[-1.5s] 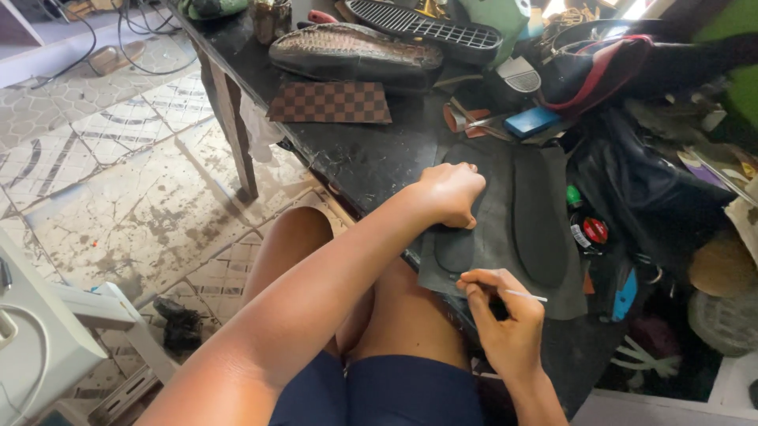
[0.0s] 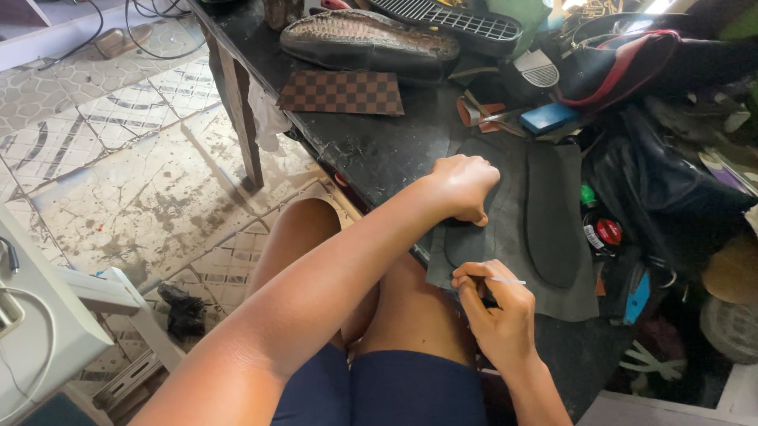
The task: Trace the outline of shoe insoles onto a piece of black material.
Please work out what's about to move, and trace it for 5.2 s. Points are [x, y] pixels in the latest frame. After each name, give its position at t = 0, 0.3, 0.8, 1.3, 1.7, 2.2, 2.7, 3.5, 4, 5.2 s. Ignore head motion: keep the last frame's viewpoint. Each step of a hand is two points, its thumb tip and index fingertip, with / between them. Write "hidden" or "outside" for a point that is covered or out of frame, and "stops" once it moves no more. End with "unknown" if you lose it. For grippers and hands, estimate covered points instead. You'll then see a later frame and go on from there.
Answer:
thin white marking pen: [489, 278] [489, 278] [481, 273] [479, 266] [481, 265] [476, 262] [474, 258] [474, 254] [473, 250] [489, 239]
right hand: [465, 278]/[461, 274] [464, 277]/[459, 272] [457, 272]/[454, 267] [457, 269]/[452, 265] [459, 271]/[455, 269] [452, 265]/[450, 263] [450, 262]/[448, 259] [451, 258]/[447, 254] [450, 256]/[446, 252] [463, 245]/[458, 240]

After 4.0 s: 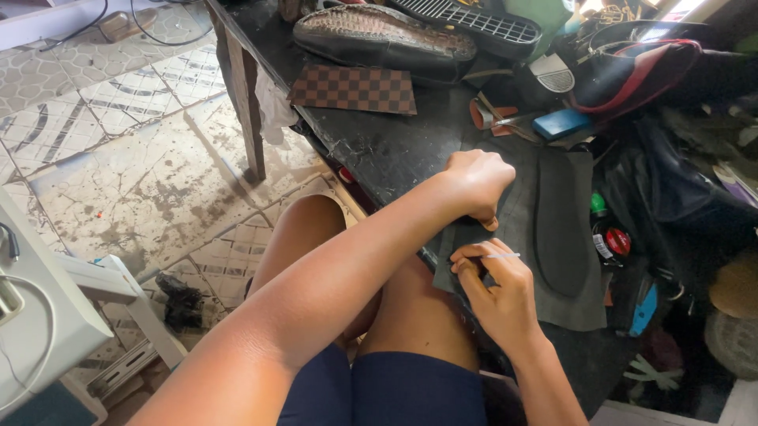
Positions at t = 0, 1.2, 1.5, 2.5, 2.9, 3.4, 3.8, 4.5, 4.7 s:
thin white marking pen: [486, 257] [502, 246] [493, 249] [491, 254] [491, 252] [490, 246] stops
right hand: [461, 261]/[458, 257] [476, 251]/[471, 245] [468, 261]/[463, 256] [470, 266]/[464, 267] [467, 266]/[463, 266] [466, 256]/[460, 254] [466, 253]/[461, 251] stops

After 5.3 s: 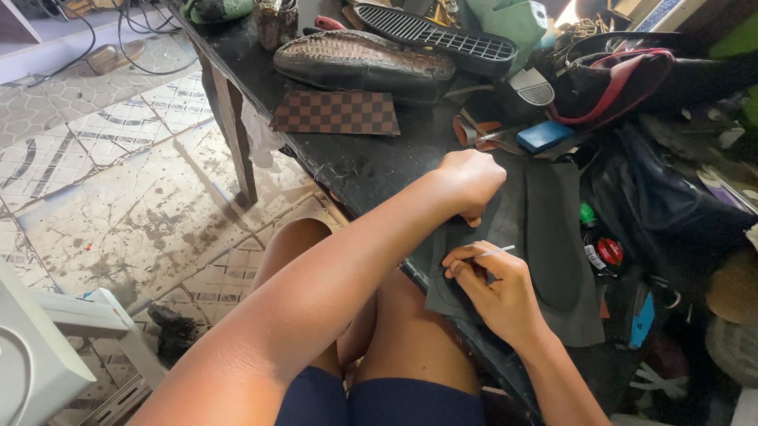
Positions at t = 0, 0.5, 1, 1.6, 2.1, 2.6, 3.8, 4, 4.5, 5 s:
thin white marking pen: [481, 254] [480, 256] [479, 255] [480, 252] [483, 249] [481, 244] [487, 224] stops
left hand: [467, 223]/[477, 197] [469, 224]/[478, 200] [468, 225]/[479, 198] [469, 223]/[478, 199] [486, 197]/[486, 187] [487, 199]/[487, 185] [485, 195]/[484, 187] stops
right hand: [456, 266]/[449, 264] [453, 268]/[446, 266] [453, 266]/[445, 264] [456, 262]/[448, 259] [459, 258]/[450, 256] [458, 254]/[448, 250] [461, 240]/[455, 236] [458, 242]/[451, 240] [461, 238]/[451, 235] [463, 234]/[454, 232]

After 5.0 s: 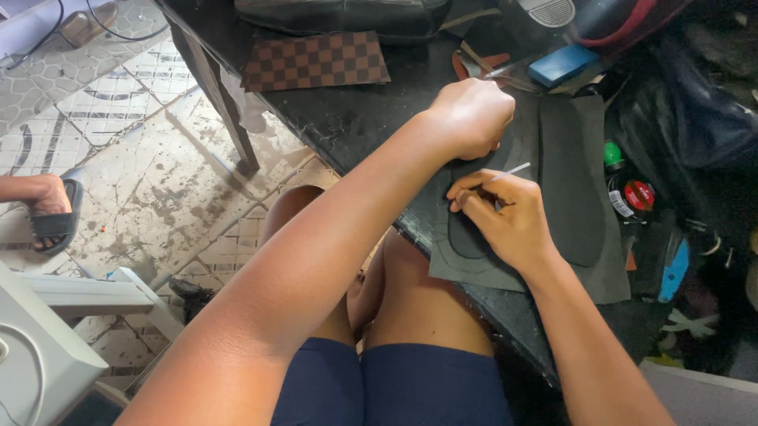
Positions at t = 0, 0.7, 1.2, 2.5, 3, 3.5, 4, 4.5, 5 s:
thin white marking pen: [490, 181] [492, 177] [493, 173] [570, 155] [537, 164] [621, 165] [657, 67] [485, 121] [474, 132]
left hand: [490, 143]/[488, 135] [488, 144]/[487, 138] [488, 144]/[487, 137] [471, 152]/[480, 148] [476, 183]/[476, 174] [494, 189]/[496, 179] [522, 230]/[496, 188] [539, 253]/[493, 191] [535, 256]/[493, 191]
right hand: [464, 197]/[454, 195] [465, 189]/[455, 187] [465, 187]/[455, 183] [542, 161]/[529, 163] [515, 176]/[506, 184] [593, 161]/[583, 164] [604, 84]/[586, 73] [464, 154]/[455, 152] [458, 162]/[448, 161]

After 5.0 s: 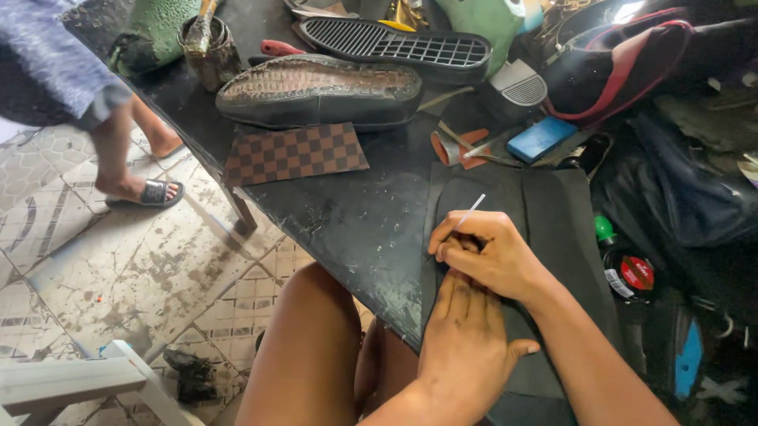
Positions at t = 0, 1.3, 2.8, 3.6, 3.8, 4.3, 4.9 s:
thin white marking pen: [459, 222] [471, 210] [476, 203] [479, 197] [479, 196] [479, 189] [478, 185]
right hand: [445, 253]/[436, 252] [450, 232]/[441, 228] [451, 221]/[443, 218] [455, 210]/[446, 205] [456, 208]/[447, 201] [456, 199]/[447, 193] [459, 191]/[447, 187]

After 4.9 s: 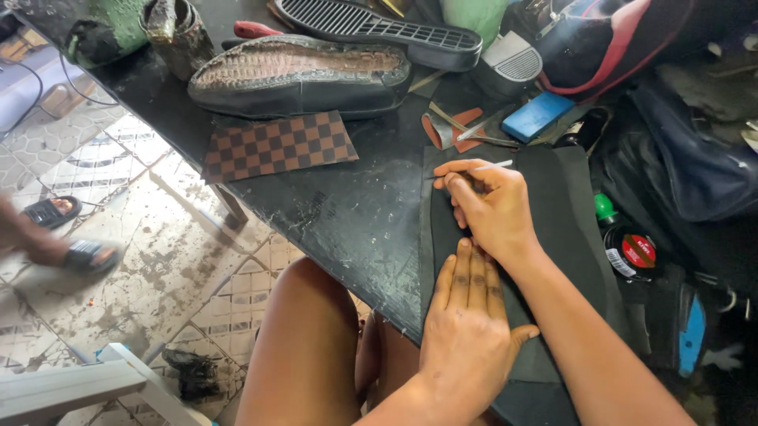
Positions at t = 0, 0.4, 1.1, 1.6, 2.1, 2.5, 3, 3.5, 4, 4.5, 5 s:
thin white marking pen: [470, 170] [471, 171] [469, 176] [646, 151] [711, 221] [715, 211] [709, 213] [737, 224] outside [602, 315] [601, 315]
black material sheet: [510, 279] [510, 279] [510, 279] [510, 279] [510, 279] [510, 279] [499, 256] [486, 268] [453, 283] [457, 283] [458, 276]
black shoe insole: [462, 245] [462, 245] [462, 245] [462, 245] [462, 245] [462, 245] [462, 245] [442, 267] [414, 269] [415, 264] [442, 294]
black shoe insole: [559, 233] [559, 233] [559, 233] [559, 233] [559, 233] [559, 233] [559, 233] [543, 247] [512, 273] [508, 268] [496, 259]
left hand: [537, 333]/[486, 262] [535, 332]/[486, 265] [538, 331]/[485, 263] [537, 338]/[488, 262] [455, 283]/[478, 274] [473, 295]/[484, 278] [421, 345]/[407, 377] [408, 365]/[406, 381] [349, 351]/[347, 374] [332, 325]/[328, 328] [490, 319]/[494, 295]
right hand: [450, 178]/[438, 174] [452, 183]/[438, 181] [450, 194]/[437, 195] [600, 145]/[589, 136] [679, 204]/[665, 193] [687, 194]/[675, 180] [684, 196]/[670, 185] [714, 203]/[703, 184] outside [560, 301]/[578, 294] [548, 301]/[581, 307]

